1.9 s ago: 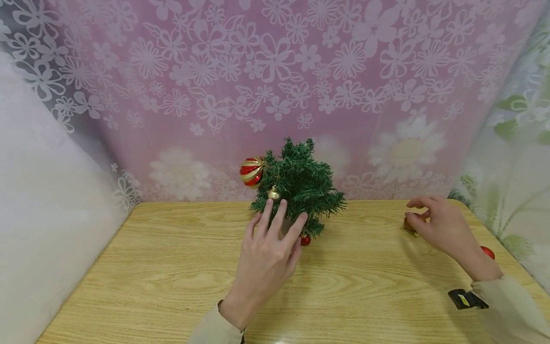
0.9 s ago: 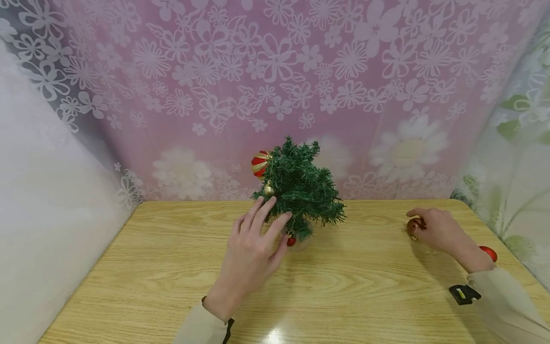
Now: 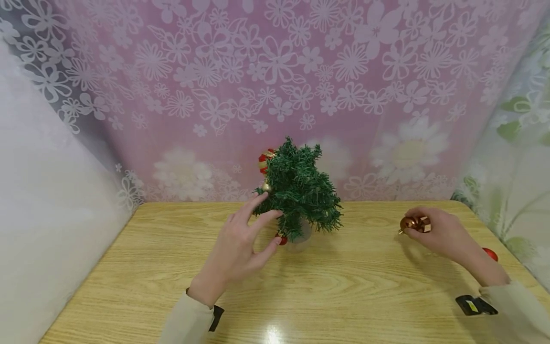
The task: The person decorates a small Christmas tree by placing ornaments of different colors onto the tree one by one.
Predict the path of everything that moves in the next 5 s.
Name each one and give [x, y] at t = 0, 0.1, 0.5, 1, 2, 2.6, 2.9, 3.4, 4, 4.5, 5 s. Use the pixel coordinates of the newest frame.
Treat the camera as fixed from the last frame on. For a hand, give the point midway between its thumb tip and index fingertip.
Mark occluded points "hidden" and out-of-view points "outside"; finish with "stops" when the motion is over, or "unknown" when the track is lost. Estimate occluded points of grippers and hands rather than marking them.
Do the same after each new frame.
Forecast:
bronze ball ornament: [409, 225] [406, 223] [396, 219] [384, 218] [356, 236] [350, 244] [358, 249] [359, 259] [337, 261] [331, 257] [332, 236]
left hand: [286, 225] [285, 225] [284, 224] [289, 221] [323, 242] [330, 254] [326, 249] [330, 254] [328, 253] [325, 238] [326, 212]
right hand: [408, 225] [407, 223] [401, 218] [393, 219] [368, 243] [358, 250] [356, 257] [342, 259] [342, 252] [342, 237] [340, 212]

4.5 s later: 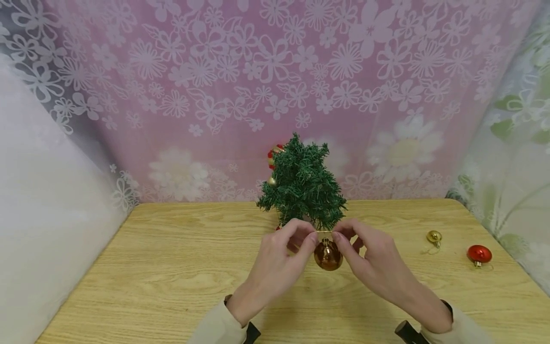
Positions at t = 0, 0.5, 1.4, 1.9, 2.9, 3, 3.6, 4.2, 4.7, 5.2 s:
bronze ball ornament: [328, 254] [329, 233] [321, 220] [321, 225] hidden hidden [301, 225] [290, 226] [281, 222] [271, 219]
left hand: [322, 236] [323, 209] [317, 194] [322, 194] [327, 201] [327, 202] [315, 206] [308, 209] [303, 212] [293, 210]
right hand: [338, 235] [337, 209] [328, 194] [333, 199] [389, 206] [396, 207] [423, 215] [426, 232] [439, 239] [432, 247]

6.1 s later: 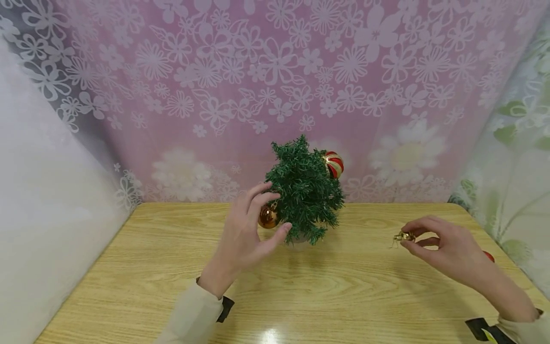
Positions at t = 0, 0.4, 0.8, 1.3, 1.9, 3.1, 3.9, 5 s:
small gold ball ornament: [407, 237] [392, 239] [379, 245] [365, 251] [356, 259] [366, 269] [330, 269] [307, 213]
left hand: [290, 210] [309, 229] [335, 256] [347, 256] [352, 269] [342, 263] [328, 259] [303, 188]
right hand: [407, 239] [394, 243] [382, 252] [372, 260] [361, 266] [356, 270] [349, 261] [316, 193]

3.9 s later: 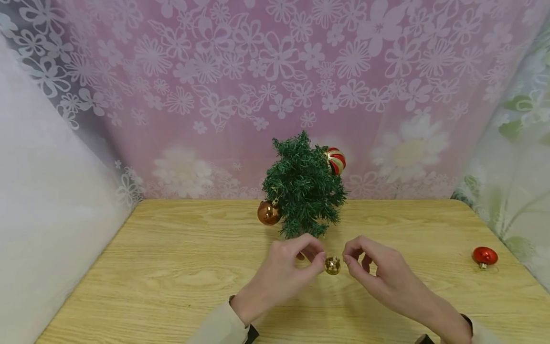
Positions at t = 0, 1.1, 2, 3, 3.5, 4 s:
small gold ball ornament: [332, 266] [308, 209] [299, 212] [284, 212] [273, 207] [272, 205]
left hand: [330, 256] [305, 185] [303, 186] [302, 196] [296, 196] [295, 197]
right hand: [350, 258] [318, 190] [319, 204] [391, 212] [413, 219] [437, 224]

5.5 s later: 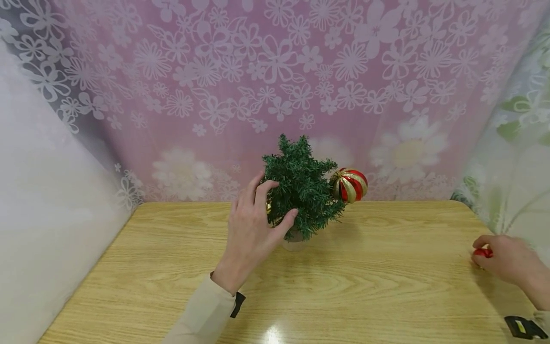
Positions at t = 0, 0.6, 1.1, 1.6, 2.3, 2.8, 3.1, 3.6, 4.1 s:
shiny red ball ornament: hidden [459, 243] [429, 229] [405, 230] [372, 241] [357, 248] [360, 250] [365, 261] [363, 262]
left hand: [292, 196] [294, 196] [294, 195] [311, 218] [339, 240] [342, 252] [338, 252] stops

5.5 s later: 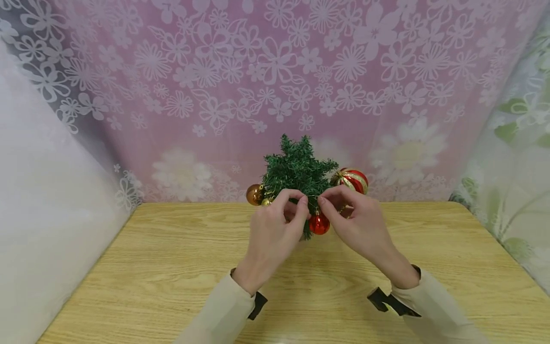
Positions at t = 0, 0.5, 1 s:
right hand: [326, 203] [324, 189] [323, 199]

